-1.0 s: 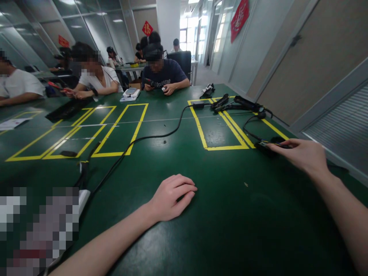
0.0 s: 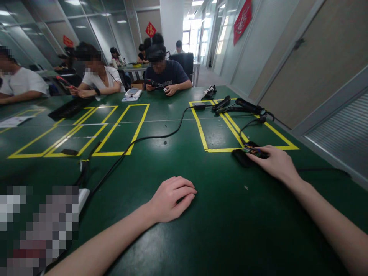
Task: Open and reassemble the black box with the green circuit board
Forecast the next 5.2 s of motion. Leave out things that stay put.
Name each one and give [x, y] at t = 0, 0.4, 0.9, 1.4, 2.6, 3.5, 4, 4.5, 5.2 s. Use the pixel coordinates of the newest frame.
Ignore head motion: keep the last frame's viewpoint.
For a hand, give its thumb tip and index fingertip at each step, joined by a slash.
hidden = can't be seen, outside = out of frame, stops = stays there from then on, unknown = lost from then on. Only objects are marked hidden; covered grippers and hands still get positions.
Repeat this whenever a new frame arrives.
green circuit board with power cord: [230, 178] [210, 193] [217, 183] [223, 184] [205, 199] [203, 199] [197, 190] [188, 180] [188, 180]
black box lid: [227, 169] [200, 179] [196, 180] [196, 180] [196, 180] [196, 180] [196, 180] [196, 180] [190, 167]
black box base: hidden hidden [173, 198] [171, 200] [181, 225] [194, 210] [194, 210] [196, 201] [191, 194]
left hand: [193, 195]/[198, 196] [177, 181]/[188, 174] [168, 179]/[177, 176] [160, 191]/[170, 187] [180, 218]/[173, 212] [188, 197]/[185, 185] [187, 194]/[187, 182] [177, 180]/[177, 180] [181, 184]/[182, 168]

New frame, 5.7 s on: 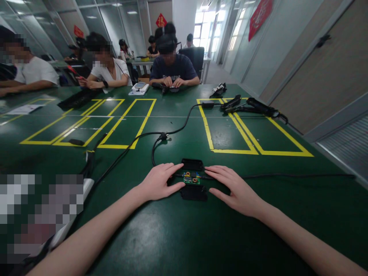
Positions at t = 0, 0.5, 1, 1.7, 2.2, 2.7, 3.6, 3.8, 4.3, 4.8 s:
green circuit board with power cord: [191, 178] [192, 176] [194, 176] [193, 187] stops
left hand: [184, 184]/[184, 166] [178, 175]/[178, 174] [179, 175]/[178, 178] [178, 186]/[178, 189] [178, 183]/[179, 186] [180, 184]/[180, 189] [186, 192]/[187, 170] [185, 191]/[187, 170] [179, 178]/[188, 173] [181, 176]/[183, 173]
right hand: [211, 188]/[203, 174] [215, 177]/[211, 177] [218, 176]/[212, 178] [217, 185]/[213, 189] [216, 187]/[203, 183] [214, 189]/[205, 190] [212, 189]/[202, 180] [213, 189]/[202, 179] stops

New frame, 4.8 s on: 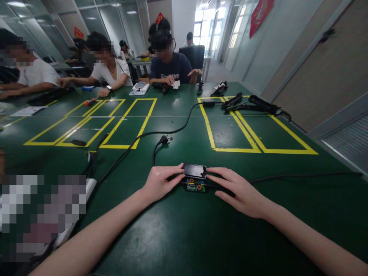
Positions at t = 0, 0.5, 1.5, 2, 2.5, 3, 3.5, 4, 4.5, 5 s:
black box lid: [195, 170] [197, 180] [198, 176] [197, 183] [196, 183] [197, 183] [197, 183] [201, 187] [204, 194] [201, 192]
black box base: [196, 189] [196, 189] [196, 189] [196, 189] [196, 189] [197, 190] [196, 190] [201, 194] [204, 200] [202, 200]
left hand: [183, 176]/[185, 173] [183, 177]/[189, 174] [188, 177]/[187, 174] [176, 176]/[187, 176] [181, 175]/[187, 179] [190, 186]/[186, 180] [188, 196]/[185, 183] [193, 197]/[191, 189] [200, 204]/[189, 196] [202, 207]/[190, 194]
right hand: [216, 191]/[204, 177] [216, 192]/[202, 176] [217, 188]/[204, 171] [216, 189]/[203, 176] [215, 191]/[202, 178] [214, 191]/[203, 181] [214, 192]/[203, 182] [211, 196]/[204, 185] [210, 202]/[206, 193] [218, 200]/[202, 194]

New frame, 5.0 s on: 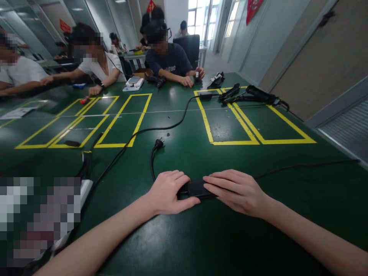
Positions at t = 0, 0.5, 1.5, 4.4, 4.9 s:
green circuit board with power cord: hidden hidden hidden [296, 142] [275, 144]
black box lid: [200, 187] [202, 188] [205, 190] [286, 145] [264, 149]
black box base: [201, 195] [202, 196] [205, 196] [181, 189] [181, 189]
left hand: [202, 202]/[189, 189] [204, 201]/[193, 188] [201, 197]/[194, 187] [191, 187]/[194, 185] [191, 188]/[194, 186]
right hand: [217, 193]/[201, 188] [220, 192]/[209, 191] [208, 195]/[205, 188] [304, 136]/[304, 142] unknown

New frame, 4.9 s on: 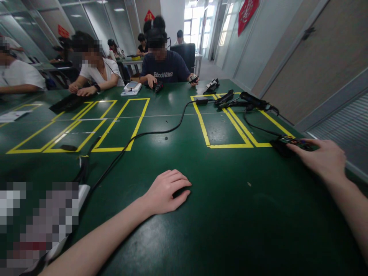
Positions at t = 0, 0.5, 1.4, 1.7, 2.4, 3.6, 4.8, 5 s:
green circuit board with power cord: [268, 148] [249, 150] [209, 202] [210, 196] [207, 192] [205, 188] [203, 184] [202, 182]
black box lid: [258, 152] [238, 156] [200, 184] [202, 179] [200, 177] [198, 174] [201, 171] [199, 169]
black box base: [179, 192] [180, 192] [214, 212] [214, 212] [214, 212] [208, 203] stops
left hand: [189, 191]/[192, 189] [190, 191]/[192, 190] [193, 199]/[196, 190] [191, 197]/[197, 185] [191, 194]/[191, 193] [190, 188]/[189, 187] [193, 195]/[192, 170] [187, 186]/[189, 175]

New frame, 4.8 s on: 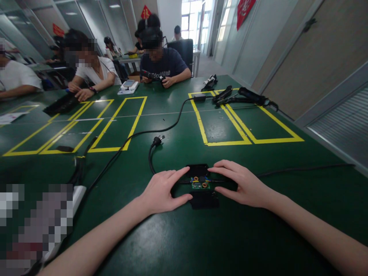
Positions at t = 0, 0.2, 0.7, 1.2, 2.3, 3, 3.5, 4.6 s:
green circuit board with power cord: [200, 182] [200, 181] [199, 179] [203, 187] [202, 190] stops
left hand: [190, 194]/[189, 169] [184, 185]/[186, 174] [181, 178]/[181, 183] [181, 185]/[181, 190] [186, 189]/[184, 191] [187, 192]/[188, 190] [187, 191]/[189, 191] [188, 201]/[191, 169]
right hand: [216, 186]/[208, 174] [219, 180]/[216, 180] [217, 177]/[213, 178] [223, 179]/[224, 189] [220, 185]/[216, 191] [218, 187]/[215, 192] [215, 186]/[213, 186] [211, 177]/[210, 178]

